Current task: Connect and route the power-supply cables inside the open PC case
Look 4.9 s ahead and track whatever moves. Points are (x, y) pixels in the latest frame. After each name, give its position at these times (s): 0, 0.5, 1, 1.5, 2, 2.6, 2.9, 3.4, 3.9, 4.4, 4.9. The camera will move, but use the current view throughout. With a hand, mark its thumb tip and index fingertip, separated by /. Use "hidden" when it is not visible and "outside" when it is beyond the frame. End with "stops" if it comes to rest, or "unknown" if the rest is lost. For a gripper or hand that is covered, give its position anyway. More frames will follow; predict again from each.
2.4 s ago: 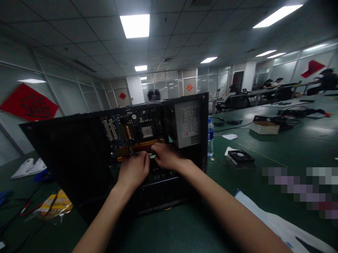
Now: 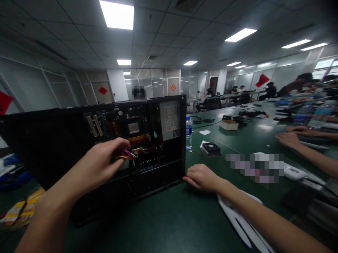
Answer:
multicolored power-supply cable bundle: (128, 154) (129, 156) (120, 150) (138, 156) (130, 158) (134, 162) (135, 162) (134, 163) (134, 164) (134, 162) (134, 161)
left hand: (127, 161)/(131, 151) (125, 161)/(130, 151) (124, 152)/(121, 146) (134, 151)/(135, 147) (128, 149)/(131, 150) (131, 155)/(131, 162) (133, 156)/(131, 164) (132, 154)/(130, 162) (132, 156)/(132, 161) (131, 154)/(128, 154) (128, 153)/(128, 152)
right hand: (186, 178)/(191, 181) (179, 201)/(187, 201) (125, 139)/(113, 141) (136, 145)/(132, 143) (142, 143)/(138, 145) (145, 149)/(142, 149) (144, 150)/(142, 151) (144, 150)/(141, 150) (140, 151)/(138, 151) (138, 150)/(137, 149) (141, 150)/(140, 151)

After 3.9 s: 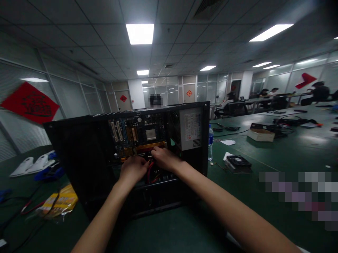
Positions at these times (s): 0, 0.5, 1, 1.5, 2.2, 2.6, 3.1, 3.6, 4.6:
multicolored power-supply cable bundle: (150, 170) (150, 168) (151, 167) (150, 168) (150, 172) (152, 173) (149, 156) (147, 168) (142, 164)
left hand: (148, 162)/(148, 167) (147, 159)/(145, 159) (145, 159)/(145, 157) (146, 156)/(147, 159) (145, 159)/(147, 161) (146, 155)/(145, 158) (149, 164)/(152, 153) (146, 156)/(149, 138) (129, 153)/(131, 155)
right hand: (157, 157)/(154, 157) (155, 156)/(153, 155) (158, 157)/(156, 157) (155, 160)/(155, 160) (147, 156)/(153, 164) (157, 173)/(162, 169) (152, 140)/(154, 143) (149, 155)/(142, 148) (155, 149)/(148, 146)

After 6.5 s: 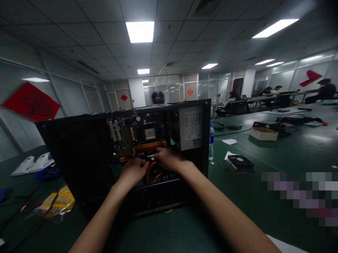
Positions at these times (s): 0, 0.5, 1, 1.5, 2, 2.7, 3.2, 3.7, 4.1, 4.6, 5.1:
right hand: (158, 161)/(157, 162) (157, 161)/(155, 160) (156, 163)/(155, 161) (155, 160)/(153, 157) (154, 159)/(152, 158) (153, 160)/(153, 159) (152, 158)/(152, 158) (154, 159)/(152, 157) (155, 159)/(153, 161) (154, 164)/(152, 166) (154, 165)/(152, 167)

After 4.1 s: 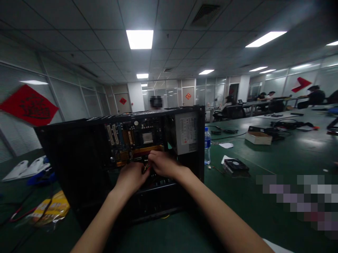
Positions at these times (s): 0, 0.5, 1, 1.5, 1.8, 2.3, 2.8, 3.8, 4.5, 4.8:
multicolored power-supply cable bundle: (147, 169) (147, 169) (147, 169) (146, 168) (146, 168) (146, 169) (146, 169) (153, 175) (149, 164) (151, 181)
left hand: (149, 168)/(143, 174) (148, 170)/(146, 174) (147, 171)/(146, 175) (147, 171)/(146, 174) (147, 171)/(146, 174) (147, 172)/(146, 173) (146, 172)/(146, 174) (151, 169)/(146, 178) (144, 161)/(147, 164) (148, 170)/(151, 176)
right hand: (152, 163)/(150, 165) (151, 168)/(149, 170) (151, 169)/(149, 171) (151, 170)/(149, 171) (151, 170)/(148, 171) (151, 171)/(148, 171) (151, 171)/(148, 171) (161, 184)/(162, 178) (151, 143)/(151, 158) (143, 174)/(134, 162)

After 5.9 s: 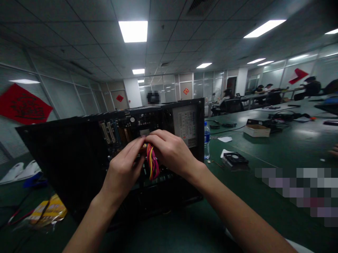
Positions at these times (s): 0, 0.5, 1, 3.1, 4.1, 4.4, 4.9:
multicolored power-supply cable bundle: (152, 162) (156, 169) (155, 163) (142, 163) (146, 170) stops
left hand: (143, 155)/(147, 139) (142, 156)/(145, 145) (143, 155)/(145, 144) (141, 159)/(146, 154) (147, 161)/(146, 158) (146, 165)/(148, 161) (147, 163)/(145, 155)
right hand: (150, 146)/(144, 143) (153, 152)/(144, 149) (157, 147)/(153, 146) (155, 155)/(150, 154) (158, 161)/(156, 161) stops

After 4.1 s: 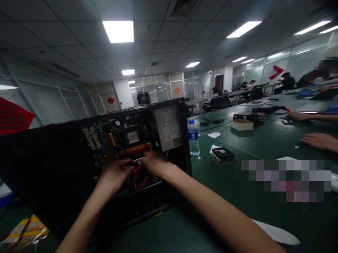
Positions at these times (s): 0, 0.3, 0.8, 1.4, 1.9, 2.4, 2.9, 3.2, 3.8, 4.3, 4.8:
left hand: (135, 165)/(135, 162) (134, 169)/(137, 165) (136, 168)/(134, 159) (131, 174)/(132, 181) (132, 169)/(133, 176) (133, 170)/(133, 177) (129, 169)/(129, 176) (135, 170)/(133, 179) (135, 168)/(134, 174) stops

